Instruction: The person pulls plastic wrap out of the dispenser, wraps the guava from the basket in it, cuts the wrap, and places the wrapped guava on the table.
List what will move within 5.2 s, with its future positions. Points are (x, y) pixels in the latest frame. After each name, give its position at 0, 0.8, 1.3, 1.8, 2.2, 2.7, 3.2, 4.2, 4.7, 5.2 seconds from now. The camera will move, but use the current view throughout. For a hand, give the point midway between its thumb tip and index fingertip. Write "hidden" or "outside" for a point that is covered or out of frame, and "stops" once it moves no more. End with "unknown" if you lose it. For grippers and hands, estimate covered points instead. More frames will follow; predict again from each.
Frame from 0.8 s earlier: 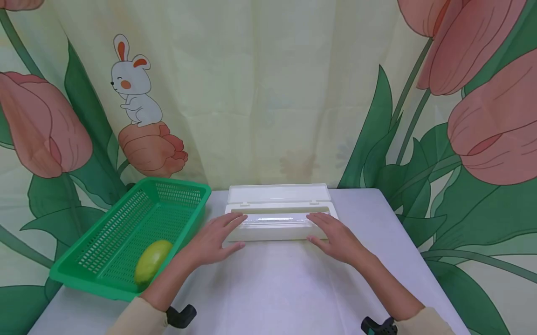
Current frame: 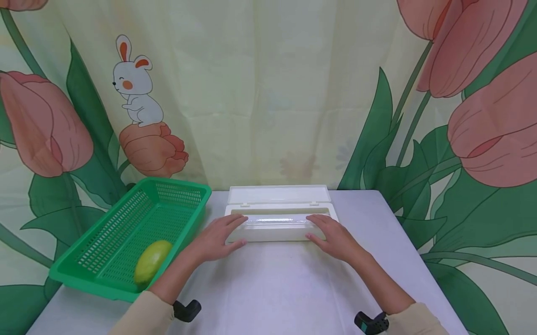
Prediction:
left hand: (249, 231) (250, 230) (250, 227) (249, 223) (249, 222) (249, 220) (243, 217) stops
right hand: (309, 228) (310, 226) (310, 224) (310, 220) (309, 217) (309, 216) (316, 216) (319, 214) (322, 215) (324, 214)

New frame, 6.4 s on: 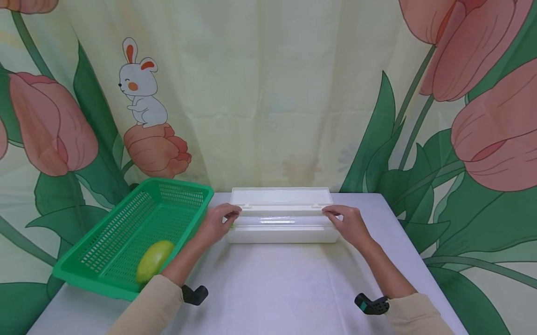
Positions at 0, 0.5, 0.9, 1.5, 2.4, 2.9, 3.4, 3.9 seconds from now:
right hand: (328, 214) (329, 214) (330, 214) (331, 214) (335, 213) (337, 213) stops

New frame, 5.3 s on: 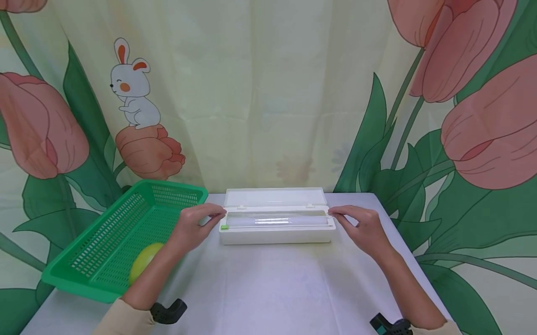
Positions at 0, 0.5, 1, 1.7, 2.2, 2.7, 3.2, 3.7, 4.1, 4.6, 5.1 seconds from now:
left hand: (226, 217) (225, 217) (224, 217) (222, 216) (221, 216) (219, 217) (218, 216) (216, 217) (214, 218) (212, 219) (210, 219)
right hand: (337, 215) (338, 216) (341, 216) (342, 216) (345, 218) (347, 218) (350, 219) (354, 221) (357, 223) (360, 223) (365, 225)

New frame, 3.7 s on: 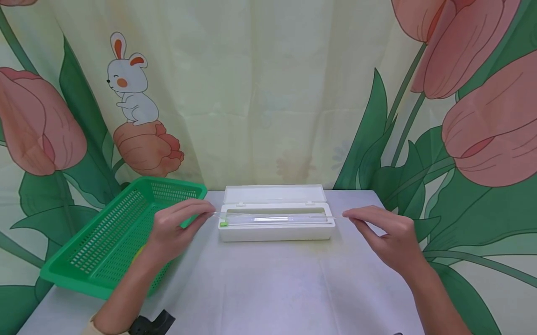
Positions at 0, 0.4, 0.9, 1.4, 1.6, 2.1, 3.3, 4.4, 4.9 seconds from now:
clear plastic wrap: (277, 218) (277, 218) (277, 219) (277, 220) (278, 220) (279, 221) (279, 227) stops
left hand: (215, 215) (213, 216) (210, 217) (208, 218) (207, 218) (205, 219) (194, 224) (197, 224) (203, 227)
right hand: (353, 219) (357, 221) (360, 221) (365, 224) (366, 225) (371, 226) (388, 238) (391, 240) (378, 233)

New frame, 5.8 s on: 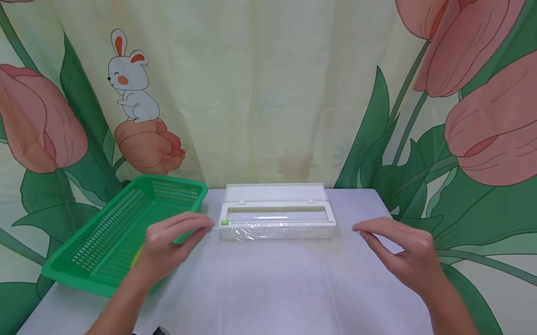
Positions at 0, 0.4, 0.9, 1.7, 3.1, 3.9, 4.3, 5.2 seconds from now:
clear plastic wrap: (280, 231) (281, 235) (280, 240) (281, 245) (282, 252) (282, 259) (281, 265) (280, 287)
left hand: (212, 231) (215, 235) (219, 238) (225, 243) (221, 251) (218, 261) (215, 259) (224, 265)
right hand: (365, 234) (361, 237) (354, 241) (350, 246) (349, 253) (355, 268) (357, 272) (353, 282)

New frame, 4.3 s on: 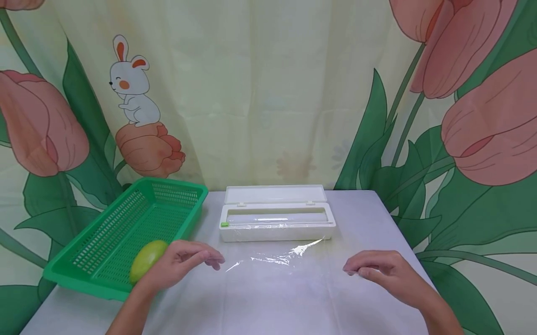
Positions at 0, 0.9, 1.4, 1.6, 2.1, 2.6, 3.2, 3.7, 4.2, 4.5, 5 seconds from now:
clear plastic wrap: (279, 262) (279, 285) stops
left hand: (215, 260) (224, 265) (224, 261) (226, 259) (230, 256) (232, 253) (236, 252) (240, 251) (245, 249) (248, 253) (247, 255)
right hand: (356, 272) (352, 281) (343, 266) (339, 262) (332, 259) (330, 255) (326, 255) (322, 252) stops

